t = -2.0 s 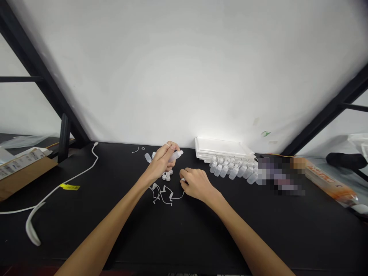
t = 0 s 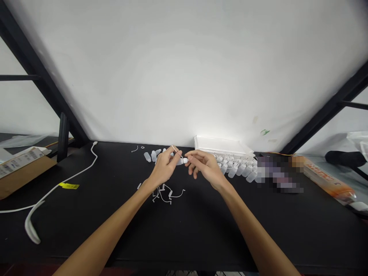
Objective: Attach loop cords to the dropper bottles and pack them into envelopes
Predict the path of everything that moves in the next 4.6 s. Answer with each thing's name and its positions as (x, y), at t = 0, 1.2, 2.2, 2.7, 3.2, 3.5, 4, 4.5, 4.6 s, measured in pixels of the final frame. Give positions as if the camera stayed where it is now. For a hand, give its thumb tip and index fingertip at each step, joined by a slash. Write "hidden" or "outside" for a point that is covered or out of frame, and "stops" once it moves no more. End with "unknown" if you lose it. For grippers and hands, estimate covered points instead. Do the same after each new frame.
white loop cord: (175, 150) (175, 150) (180, 156) (185, 152) (191, 148) stops
left hand: (182, 152)/(179, 158) (182, 152)/(178, 160) (181, 158)/(179, 163) (184, 164)/(183, 165) (188, 154)/(188, 163) (189, 154)/(186, 164) stops
right hand: (187, 156)/(184, 157) (183, 161)/(183, 164) (185, 161)/(188, 172) (189, 159)/(185, 160) (200, 148)/(198, 152) (198, 149)/(195, 154) (197, 149)/(195, 154) stops

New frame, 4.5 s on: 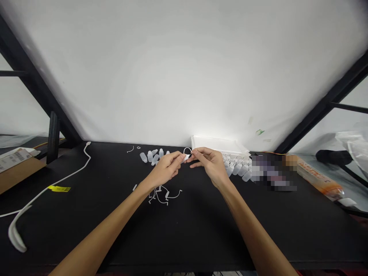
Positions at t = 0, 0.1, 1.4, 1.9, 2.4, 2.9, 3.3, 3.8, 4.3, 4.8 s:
translucent dropper bottle: (183, 159) (183, 159) (226, 179) (224, 178) (213, 176) (209, 180) stops
white bottle cap: (187, 156) (187, 156) (228, 172) (226, 172) (207, 172) (204, 174) (204, 174) (204, 174) hidden hidden
white loop cord: (187, 148) (187, 148) hidden hidden (204, 168) (199, 172) stops
translucent dropper bottle: hidden hidden (168, 156) (169, 156) (171, 153) (161, 141) (158, 148) (167, 154) (175, 164) (177, 165)
white loop cord: (175, 196) (175, 196) (175, 196) (175, 196) (175, 196) (175, 196) (173, 197) (175, 187) (187, 166) (190, 166)
left hand: (186, 155)/(182, 166) (186, 155)/(182, 166) (167, 157)/(165, 159) (168, 157)/(169, 153) (169, 151)/(169, 148) (160, 139)/(158, 137) (160, 138)/(163, 135) (172, 147)/(177, 149) (178, 151)/(179, 158) (179, 152)/(181, 159)
right hand: (193, 150)/(191, 155) (193, 150)/(191, 154) (229, 168)/(230, 173) (230, 162)/(231, 167) (209, 164)/(208, 168) (166, 173)/(164, 171) (167, 190)/(172, 188) (171, 183)/(169, 185) (183, 161)/(183, 161) (184, 160)/(184, 160)

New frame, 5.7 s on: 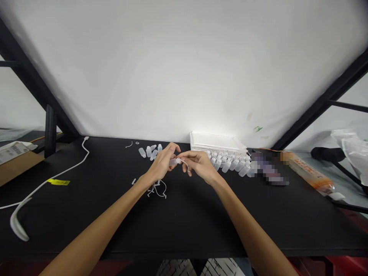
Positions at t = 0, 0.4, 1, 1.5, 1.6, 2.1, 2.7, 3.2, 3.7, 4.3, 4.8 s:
translucent dropper bottle: (174, 162) (174, 161) (174, 163) (174, 163) (175, 163) (181, 153) (180, 159) (180, 157) (179, 153) stops
white loop cord: (185, 163) (185, 163) (185, 163) (186, 162) (187, 162) (193, 153) (191, 159) (190, 157) hidden hidden hidden
left hand: (177, 145)/(180, 153) (175, 144)/(180, 154) (176, 143)/(181, 155) (176, 144)/(182, 152) (177, 145)/(181, 149) (181, 150)/(180, 159) (182, 150)/(172, 163) (182, 150)/(174, 164) (186, 154)/(188, 151) stops
right hand: (181, 158)/(175, 159) (181, 158)/(177, 159) (181, 164)/(176, 161) (179, 165)/(175, 163) (178, 165)/(175, 162) (187, 152)/(182, 154) (183, 161)/(178, 158) (183, 158)/(177, 155) (186, 153)/(184, 151) stops

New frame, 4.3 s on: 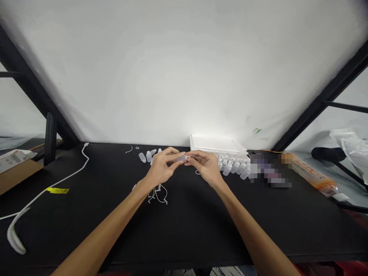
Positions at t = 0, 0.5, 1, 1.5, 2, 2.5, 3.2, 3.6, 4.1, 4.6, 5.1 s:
translucent dropper bottle: (180, 159) (180, 157) (179, 158) (180, 159) (179, 156) (181, 159) (180, 160) (177, 154) (159, 147) (162, 152) (170, 159)
white loop cord: hidden hidden hidden hidden hidden hidden hidden hidden (162, 140) (166, 145) (170, 149)
white bottle cap: hidden hidden hidden hidden hidden hidden hidden hidden (162, 171) (171, 179) (182, 156)
left hand: (184, 160)/(189, 154) (183, 160)/(187, 153) (184, 160)/(187, 155) (184, 161)/(188, 156) (183, 159)/(186, 152) (183, 160)/(189, 157) (179, 161)/(188, 161) (180, 156)/(181, 150) (163, 141)/(166, 134) (165, 142)/(166, 145) (174, 148)/(174, 156)
right hand: (186, 158)/(185, 155) (185, 157)/(184, 155) (186, 157)/(183, 155) (184, 159)/(182, 159) (185, 158)/(184, 155) (185, 160)/(183, 157) (184, 162)/(184, 159) (196, 146)/(190, 147) (164, 176)/(161, 175) (174, 180)/(171, 180) (183, 157)/(182, 153)

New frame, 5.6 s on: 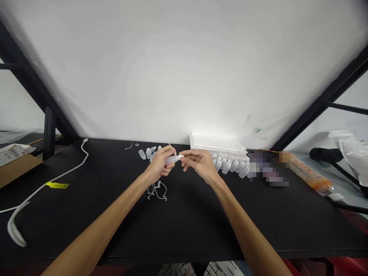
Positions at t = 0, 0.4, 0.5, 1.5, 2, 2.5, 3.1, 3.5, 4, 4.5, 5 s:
translucent dropper bottle: (171, 159) (173, 161) (173, 162) (176, 163) (176, 163) (176, 163) (177, 163) (177, 164) (178, 169) (177, 159) (177, 158)
white loop cord: (170, 146) (172, 148) (173, 148) (174, 148) (175, 148) (174, 149) (175, 148) (176, 149) (183, 153) (187, 152) (184, 149)
white bottle cap: (180, 157) (181, 160) (181, 161) (183, 162) (182, 162) (181, 163) (180, 163) (180, 164) (182, 169) (182, 155) (182, 155)
left hand: (175, 148)/(174, 154) (177, 146)/(175, 155) (179, 147)/(175, 156) (181, 149)/(176, 157) (182, 150)/(176, 158) (179, 150)/(175, 158) (177, 151)/(175, 158) (178, 151)/(176, 159) (180, 159)/(180, 165) (186, 158)/(182, 163) (186, 157)/(180, 165)
right hand: (180, 158)/(178, 155) (180, 153)/(183, 167) (181, 153)/(185, 170) (180, 155)/(182, 161) (182, 153)/(185, 170) (178, 158)/(181, 168) (179, 156)/(184, 169) (179, 156)/(186, 170) (185, 154)/(181, 151) (193, 149)/(189, 152) (189, 150)/(186, 154)

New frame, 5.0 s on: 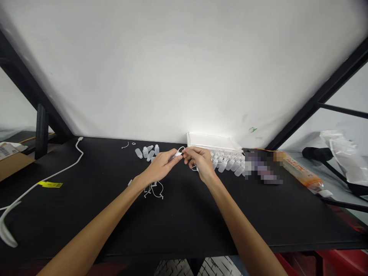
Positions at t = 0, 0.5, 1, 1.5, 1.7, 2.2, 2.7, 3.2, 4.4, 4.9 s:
translucent dropper bottle: (174, 156) (174, 156) (174, 156) (174, 158) (174, 157) (224, 166) (216, 170) (212, 171) (215, 178) (215, 178)
white loop cord: (181, 148) (181, 148) (181, 148) (180, 153) (180, 152) hidden hidden hidden (203, 176) (203, 176)
white bottle cap: (178, 153) (178, 154) (178, 153) (177, 156) (178, 155) (227, 161) (220, 166) hidden (206, 175) (206, 175)
translucent dropper bottle: hidden hidden hidden hidden hidden hidden (151, 157) (150, 154) (149, 146) (165, 149)
white loop cord: hidden hidden hidden hidden hidden (160, 187) (160, 187) (160, 187) (159, 187) (163, 171)
left hand: (182, 155)/(177, 163) (182, 154)/(175, 163) (181, 155)/(174, 164) (181, 158)/(174, 165) (183, 158)/(179, 164) (176, 152)/(172, 157) (158, 149)/(155, 153) (152, 150)/(153, 151) (151, 147)/(152, 145) (170, 151)/(165, 148)
right hand: (186, 149)/(183, 152) (185, 149)/(183, 154) (184, 150)/(183, 154) (181, 154)/(179, 158) (183, 153)/(179, 156) (226, 156)/(225, 160) (224, 163)/(221, 167) (215, 160)/(212, 166) (161, 182)/(162, 179) (165, 171)/(161, 172)

